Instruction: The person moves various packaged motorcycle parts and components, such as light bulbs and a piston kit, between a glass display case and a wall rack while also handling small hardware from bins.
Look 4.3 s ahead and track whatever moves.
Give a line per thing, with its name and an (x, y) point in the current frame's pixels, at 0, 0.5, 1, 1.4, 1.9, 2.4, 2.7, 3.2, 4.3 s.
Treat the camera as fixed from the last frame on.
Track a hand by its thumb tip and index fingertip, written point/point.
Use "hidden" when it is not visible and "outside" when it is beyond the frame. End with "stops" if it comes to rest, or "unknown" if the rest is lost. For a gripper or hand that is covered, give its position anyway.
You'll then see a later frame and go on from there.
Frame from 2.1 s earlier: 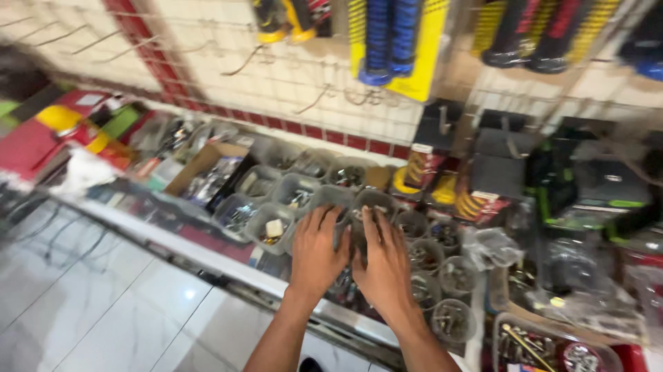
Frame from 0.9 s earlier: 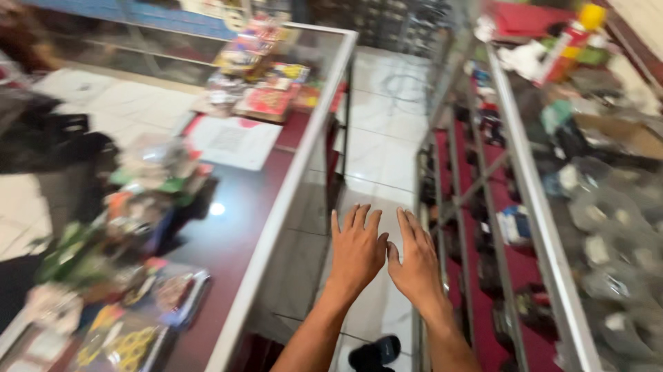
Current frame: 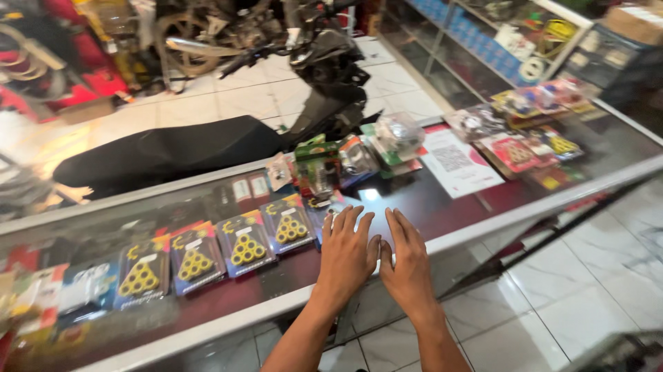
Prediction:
small silver bulb blister pack: (280, 170) (262, 168) (273, 163) (263, 167) (288, 211) (363, 269) (458, 315) outside outside
left hand: (377, 239)/(370, 214) (271, 177)/(262, 154) (274, 187)/(264, 141) (263, 188)/(254, 141) (291, 231)/(275, 190) (355, 249)/(355, 242) (456, 294)/(457, 287) outside outside
right hand: (384, 242)/(389, 209) (301, 222)/(293, 192) (289, 213)/(285, 187) (284, 207)/(285, 178) (310, 218)/(301, 220) (379, 267)/(366, 269) (465, 317)/(448, 312) outside outside

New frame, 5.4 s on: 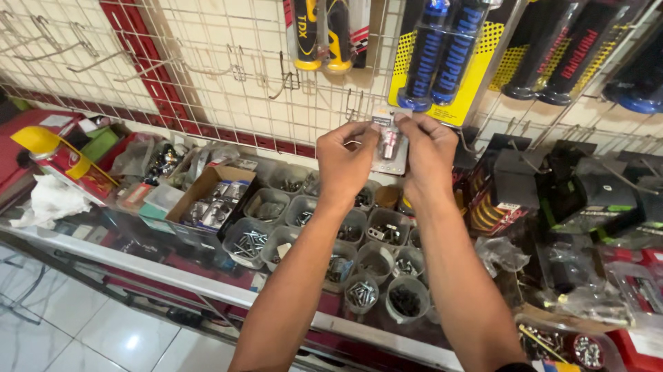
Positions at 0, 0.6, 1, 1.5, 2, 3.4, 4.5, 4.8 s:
small silver bulb blister pack: (388, 145) (389, 140) (390, 145) (382, 143) (382, 140) (366, 112) stops
left hand: (375, 128)/(378, 125) (378, 125)/(385, 111) (379, 131)/(387, 123) (375, 134)/(375, 136) (374, 134)/(367, 135) (356, 156)/(348, 127) (353, 140)/(362, 101) (351, 144)/(359, 108)
right hand: (401, 116)/(396, 113) (402, 109)/(399, 107) (403, 116)/(399, 114) (396, 131)/(400, 126) (378, 159)/(398, 130) (364, 177)/(376, 131) (363, 152)/(373, 108) (364, 157)/(375, 115)

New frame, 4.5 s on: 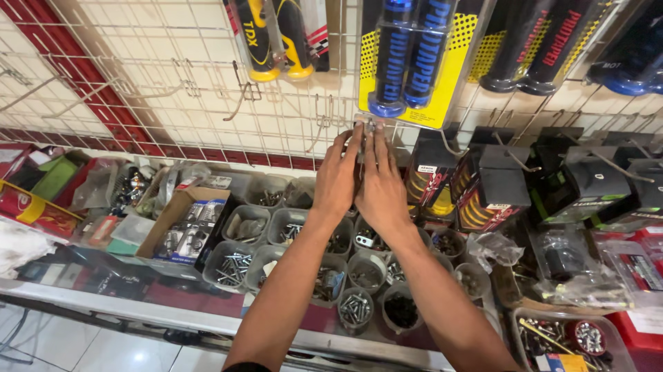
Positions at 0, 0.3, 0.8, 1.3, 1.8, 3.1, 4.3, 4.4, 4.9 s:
left hand: (352, 167)/(357, 124) (349, 172)/(355, 132) (317, 242)/(310, 203) (257, 371)/(233, 347) outside unknown
right hand: (365, 181)/(371, 132) (366, 186)/(374, 140) (337, 255)/(330, 209) (276, 359)/(253, 326) outside unknown

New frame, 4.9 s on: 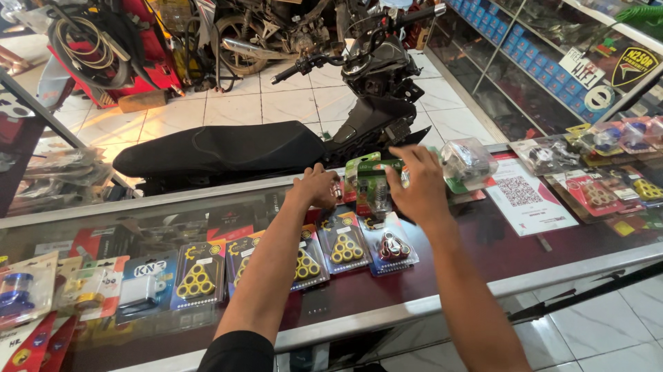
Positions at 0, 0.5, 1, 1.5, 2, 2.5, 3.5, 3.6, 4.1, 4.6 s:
small red bulb blister pack: (335, 191) (333, 192) (325, 196) (320, 199) (319, 199) (316, 190) (337, 188) (346, 199) (463, 282) outside
left hand: (330, 203)/(338, 179) (328, 209)/(331, 181) (323, 212)/(319, 176) (314, 219)/(312, 178) (315, 219)/(310, 178) (317, 208)/(306, 174) (337, 196)/(334, 184) (343, 206)/(341, 199) (444, 277)/(445, 270) outside
right hand: (389, 168)/(392, 150) (352, 146)/(362, 157) (346, 158)/(360, 168) (346, 159)/(356, 163) (351, 151)/(366, 163) (334, 165)/(336, 151) (343, 203)/(340, 186) (351, 218)/(349, 198) (470, 294)/(456, 283) outside

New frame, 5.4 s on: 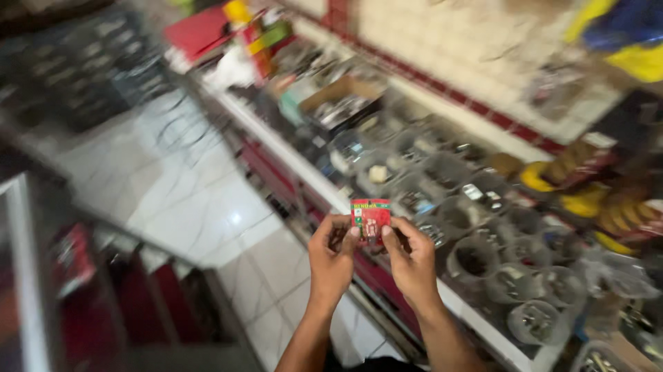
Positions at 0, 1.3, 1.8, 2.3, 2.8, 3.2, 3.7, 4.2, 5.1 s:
small red bulb blister pack: (370, 221) (543, 103) (536, 89) (521, 97) (534, 99) (530, 94) (526, 97) (524, 98) (516, 83)
left hand: (356, 227)/(357, 223) (529, 102)/(534, 96) (523, 94)/(537, 81) (515, 101)/(529, 97) (527, 101)/(528, 92) (524, 99)/(524, 85) (517, 103)/(515, 92) (507, 114)/(506, 99) (385, 166)/(388, 139)
right hand: (383, 226)/(376, 221) (564, 115)/(549, 114) (556, 105)/(546, 102) (540, 117)/(531, 117) (546, 118)/(547, 119) (542, 126)/(559, 118) (540, 127)/(550, 125) (519, 131)/(542, 125) (406, 179)/(417, 152)

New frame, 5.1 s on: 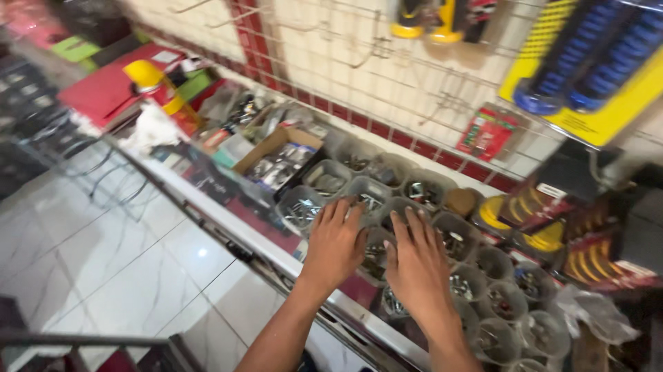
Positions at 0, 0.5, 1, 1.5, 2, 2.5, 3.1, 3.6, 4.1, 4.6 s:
left hand: (364, 233)/(364, 204) (222, 344)/(205, 315) outside unknown
right hand: (389, 244)/(397, 212) (251, 334)/(237, 303) outside unknown

